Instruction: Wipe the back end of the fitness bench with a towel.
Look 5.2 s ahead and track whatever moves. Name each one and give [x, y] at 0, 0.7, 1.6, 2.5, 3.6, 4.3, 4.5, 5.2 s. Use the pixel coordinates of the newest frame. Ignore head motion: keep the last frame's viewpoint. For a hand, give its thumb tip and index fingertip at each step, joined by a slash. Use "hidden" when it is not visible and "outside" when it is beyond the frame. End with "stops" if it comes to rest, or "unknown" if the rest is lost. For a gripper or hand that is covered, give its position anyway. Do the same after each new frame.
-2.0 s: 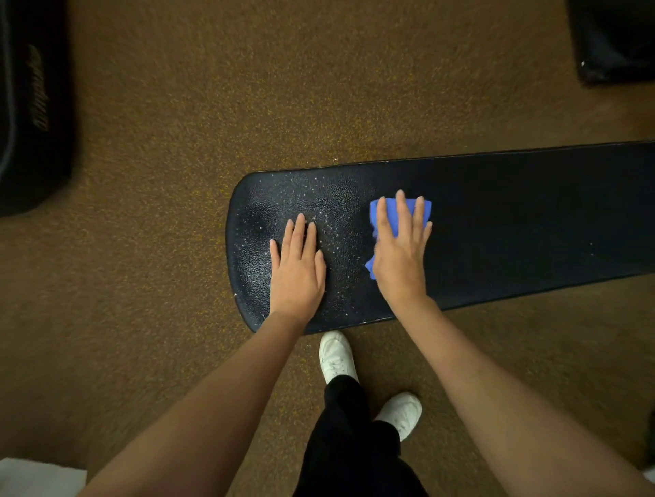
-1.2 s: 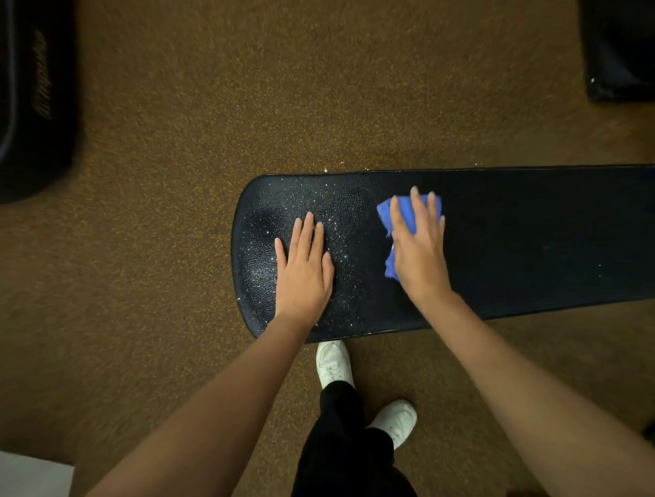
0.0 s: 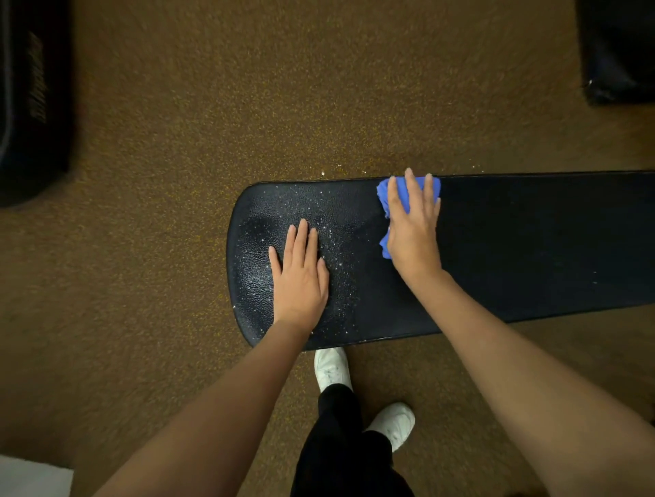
blue towel: [406, 213] [367, 220] [377, 266] [381, 297] [346, 306] [318, 300] [348, 304] [313, 311]
left hand: [322, 257]/[312, 230] [318, 258]/[311, 230] [313, 274]/[308, 243] [306, 288]/[301, 258] [369, 314]/[367, 285] [334, 298]/[326, 268] [370, 309]/[364, 276] [329, 315]/[325, 282]
right hand: [397, 229]/[394, 180] [375, 250]/[345, 204] [376, 295]/[354, 247] [365, 328]/[362, 273] [394, 312]/[409, 272] [388, 312]/[406, 272] [392, 311]/[407, 271] [366, 298]/[361, 260]

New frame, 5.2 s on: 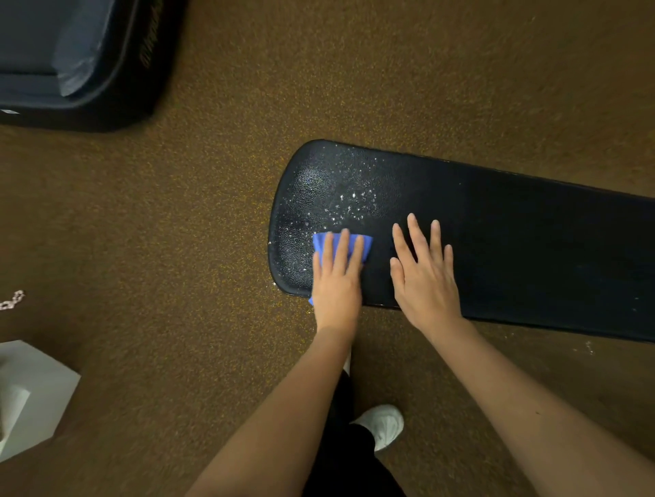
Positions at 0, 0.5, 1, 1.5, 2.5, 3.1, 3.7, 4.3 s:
blue towel: [340, 264] [330, 270] [371, 279] [301, 260] [280, 241] [285, 250] [280, 233] [283, 194]
left hand: [354, 271]/[358, 242] [346, 276]/[343, 246] [390, 281]/[388, 252] [316, 251]/[305, 233] [286, 226]/[273, 213] [296, 235]/[284, 220] [282, 214]/[273, 204] [290, 181]/[290, 169]
right hand: [394, 260]/[398, 226] [380, 258]/[385, 226] [413, 252]/[420, 219] [382, 262]/[385, 229] [379, 243]/[385, 210] stops

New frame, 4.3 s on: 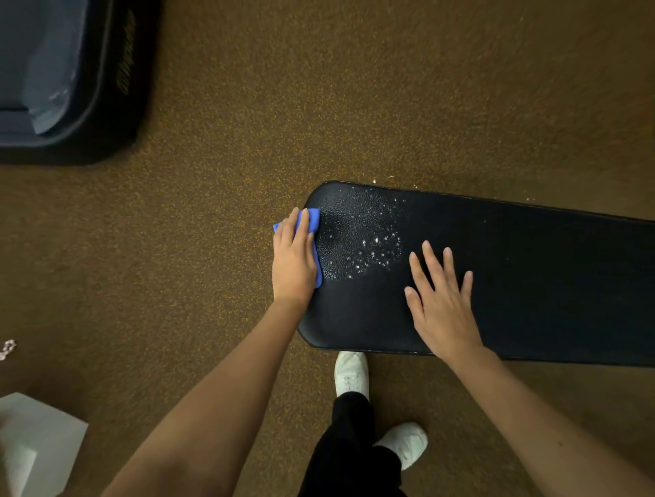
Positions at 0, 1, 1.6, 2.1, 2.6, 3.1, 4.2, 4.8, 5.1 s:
blue towel: [301, 243] [305, 224] [314, 281] [329, 271] [354, 274] [365, 256] [374, 227] [339, 218] [372, 216]
left hand: [310, 232]/[305, 215] [316, 215]/[313, 197] [332, 270]/[321, 250] [344, 254]/[323, 237] [312, 266]/[290, 248] [318, 281]/[304, 257] [326, 273]/[303, 251] stops
right hand: [410, 288]/[415, 255] [411, 285]/[413, 255] [414, 291]/[413, 258] [423, 295]/[418, 261] [389, 307]/[382, 264] [361, 270]/[353, 237] [367, 233]/[352, 207] [333, 231]/[317, 211] [357, 222]/[350, 192]

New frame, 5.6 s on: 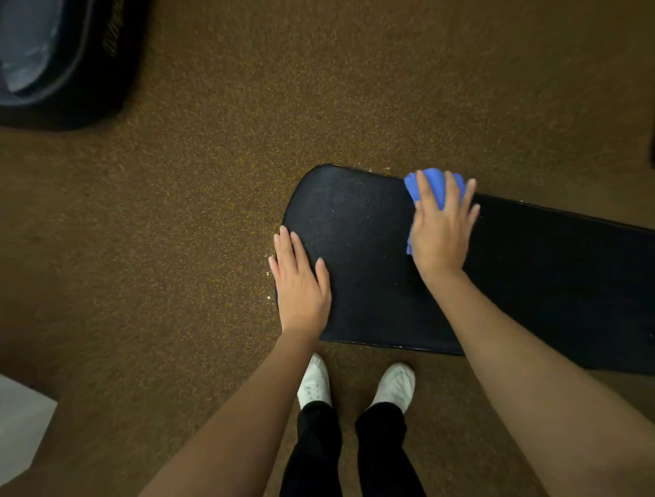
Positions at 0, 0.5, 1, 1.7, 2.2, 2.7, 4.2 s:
blue towel: [434, 205] [397, 210] [372, 263] [331, 241] [314, 223] [440, 203] [506, 283]
left hand: [319, 258]/[291, 232] [330, 261]/[309, 234] [329, 264]/[311, 236] [316, 294]/[291, 269] [316, 293]/[290, 269] [322, 274]/[299, 248] [375, 254]/[362, 227]
right hand: [420, 206]/[423, 173] [387, 222]/[378, 184] [358, 275]/[343, 241] [329, 257]/[298, 241] [314, 233]/[285, 214] [430, 211]/[431, 172] [482, 298]/[502, 249]

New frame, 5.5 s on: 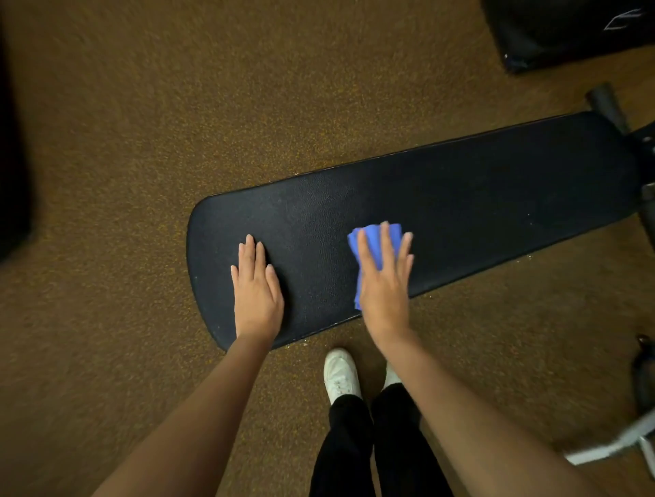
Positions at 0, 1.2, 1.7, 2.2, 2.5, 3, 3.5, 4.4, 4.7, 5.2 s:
blue towel: [377, 260] [400, 238] [442, 230] [460, 229] [430, 198] [453, 173] [493, 180] [539, 225] [531, 227] [525, 215]
left hand: [266, 264]/[258, 242] [417, 237]/[401, 211] [462, 226]/[446, 199] [473, 229]/[463, 198] [442, 190]/[426, 171] [466, 170]/[459, 145] [509, 179]/[501, 155] [566, 224]/[548, 201] [503, 164]/[489, 141] [497, 156]/[483, 135]
right hand: [368, 285]/[362, 231] [459, 260]/[461, 225] [506, 240]/[517, 205] [517, 235]/[528, 198] [521, 235]/[537, 197] [537, 234]/[560, 195] [551, 230]/[579, 190] [579, 214]/[603, 182] [491, 237]/[520, 194] [502, 227]/[508, 184]

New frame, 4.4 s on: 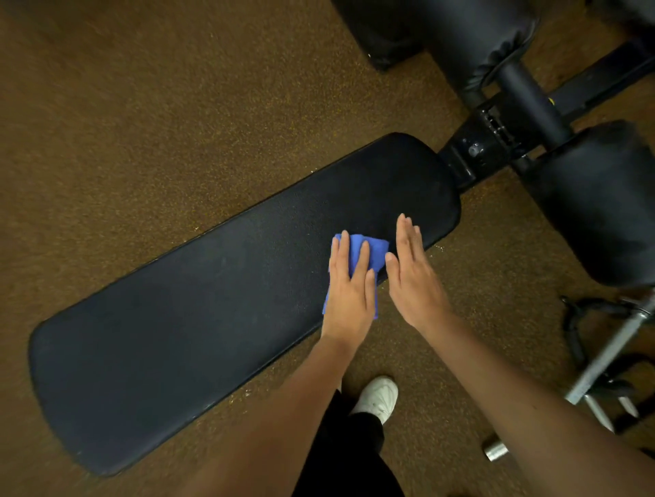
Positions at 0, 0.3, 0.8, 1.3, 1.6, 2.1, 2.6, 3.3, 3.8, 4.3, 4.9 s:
blue towel: [355, 272] [356, 270] [352, 257] [325, 269] [316, 262] [363, 202] [403, 180] [413, 224] [419, 227] [418, 239] [455, 263]
left hand: [373, 268]/[364, 241] [299, 225]/[290, 199] [297, 214]/[288, 190] [268, 222]/[261, 199] [265, 221]/[258, 199] [276, 221]/[269, 196] [315, 206]/[309, 181] [334, 208]/[326, 185] [357, 205]/[350, 183] [414, 230]/[386, 196] [427, 228]/[443, 213]
right hand: [388, 252]/[403, 213] [322, 289]/[337, 241] [337, 273]/[326, 231] [321, 281]/[296, 255] [314, 274]/[287, 258] [348, 201]/[350, 171] [390, 182]/[393, 148] [391, 232]/[408, 194] [402, 221]/[414, 191] [429, 243]/[464, 226] [478, 261]/[521, 224]

